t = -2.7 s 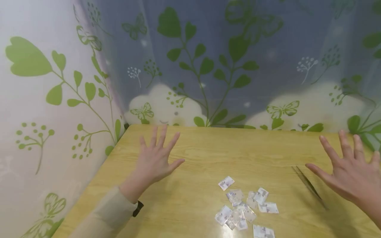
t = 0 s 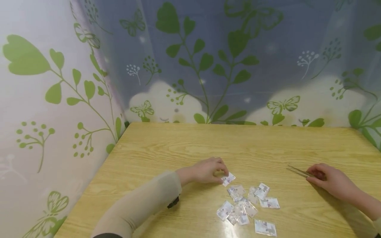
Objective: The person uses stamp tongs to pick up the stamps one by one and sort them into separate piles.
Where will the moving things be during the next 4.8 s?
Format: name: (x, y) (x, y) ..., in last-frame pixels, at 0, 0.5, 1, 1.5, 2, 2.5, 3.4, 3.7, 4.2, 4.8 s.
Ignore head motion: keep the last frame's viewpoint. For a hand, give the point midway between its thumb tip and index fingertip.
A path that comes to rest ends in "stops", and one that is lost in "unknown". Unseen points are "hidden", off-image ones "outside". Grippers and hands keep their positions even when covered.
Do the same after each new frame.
metal stamp tongs: (302, 173) (302, 172) (286, 163) (264, 163) (253, 174) (246, 177) (243, 170) (243, 172) (243, 175) (253, 149)
white postage stamp: (228, 179) (228, 179) (228, 179) (228, 179) (228, 179) (228, 179) (229, 178) (229, 178) (228, 178) (238, 151)
left hand: (224, 176) (224, 177) (224, 177) (224, 177) (224, 177) (224, 177) (223, 176) (222, 176) (223, 176) (232, 187)
right hand: (299, 174) (300, 172) (284, 164) (259, 163) (249, 172) (244, 175) (242, 170) (242, 170) (242, 172) (251, 148)

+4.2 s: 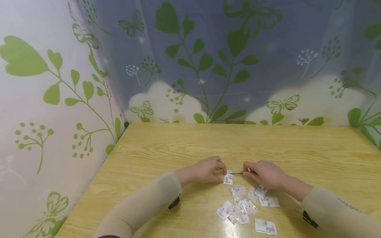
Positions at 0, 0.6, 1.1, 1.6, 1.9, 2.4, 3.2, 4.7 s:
metal stamp tongs: (243, 174) (253, 148) (249, 140) (232, 137) (228, 136) (231, 135) (263, 163) (268, 193)
white postage stamp: (228, 177) (238, 150) (237, 144) (221, 140) (218, 140) stops
left hand: (223, 175) (232, 186) stops
right hand: (242, 171) (251, 148) (247, 141) (232, 137) (228, 136) (231, 136) (259, 162) (264, 192)

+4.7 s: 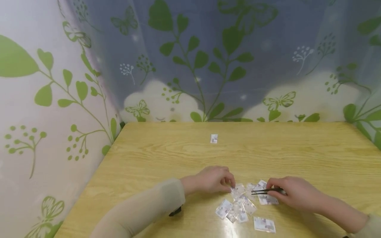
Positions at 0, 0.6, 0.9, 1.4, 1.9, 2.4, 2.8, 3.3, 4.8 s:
metal stamp tongs: (266, 191) (258, 188) (256, 189) (255, 186) (245, 168) (239, 168) (236, 165) (240, 168) (279, 144)
pale pinkish postage stamp: (238, 190) (238, 191) (238, 191) (236, 189) (227, 172) (224, 174) (225, 174) (225, 173) (264, 146)
left hand: (230, 186) (231, 186) (230, 186) (230, 183) (220, 168) (219, 169) (220, 171) (220, 172) (235, 183)
right hand: (262, 190) (255, 187) (253, 187) (253, 184) (244, 167) (238, 165) (235, 163) (238, 168) (276, 144)

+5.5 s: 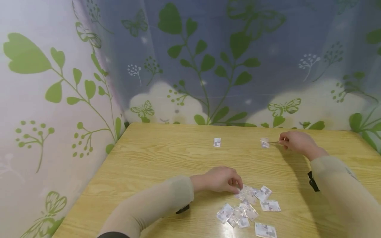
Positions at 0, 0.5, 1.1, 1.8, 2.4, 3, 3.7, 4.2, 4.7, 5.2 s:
metal stamp tongs: (278, 142) (280, 141) (288, 152) (272, 182) (258, 185) (258, 186) (259, 185) (259, 188) (262, 172) (267, 163)
pale pinkish postage stamp: (243, 194) (243, 194) (243, 194) (243, 194) (244, 193) (243, 193) (243, 190) (243, 191) (245, 172) (249, 161)
left hand: (237, 188) (237, 187) (238, 187) (237, 188) (236, 187) (236, 188) (236, 187) (236, 186) (240, 183) (245, 183)
right hand: (275, 143) (277, 142) (283, 152) (268, 180) (255, 183) (256, 183) (257, 184) (258, 187) (261, 172) (264, 163)

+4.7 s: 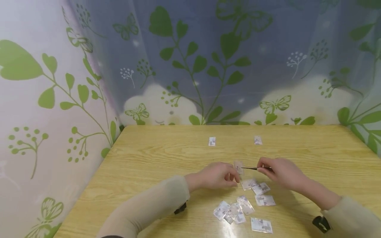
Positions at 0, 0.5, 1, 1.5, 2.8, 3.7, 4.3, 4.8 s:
metal stamp tongs: (256, 169) (260, 160) (276, 153) (281, 147) (281, 161) (269, 182) (263, 179) (254, 173)
pale pinkish postage stamp: (239, 169) (243, 158) (259, 151) (266, 148) (263, 147) stops
pale pinkish postage stamp: (248, 184) (248, 184) (248, 184) (248, 184) (248, 184) (248, 185) (247, 185) (239, 178)
right hand: (254, 168) (258, 160) (273, 153) (277, 147) (277, 161) (265, 181) (260, 177) (252, 172)

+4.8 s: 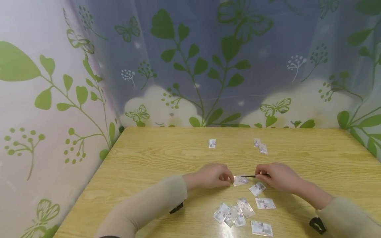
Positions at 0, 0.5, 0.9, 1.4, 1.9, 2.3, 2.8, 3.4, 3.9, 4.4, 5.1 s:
metal stamp tongs: (254, 176) (254, 180) (250, 188) (251, 181) (249, 180) (260, 173) (280, 155) (272, 146) (272, 143) (280, 158) (279, 185)
pale pinkish postage stamp: (240, 180) (238, 182) (235, 186) (234, 186) (234, 187) (242, 178) (262, 159) (258, 150) stops
left hand: (230, 181) (229, 181) (229, 180) (229, 181) (229, 181) (234, 181) (247, 185) stops
right hand: (253, 174) (251, 179) (248, 186) (248, 181) (248, 178) (257, 171) (276, 155) (269, 146) (268, 144) (276, 158) (274, 184)

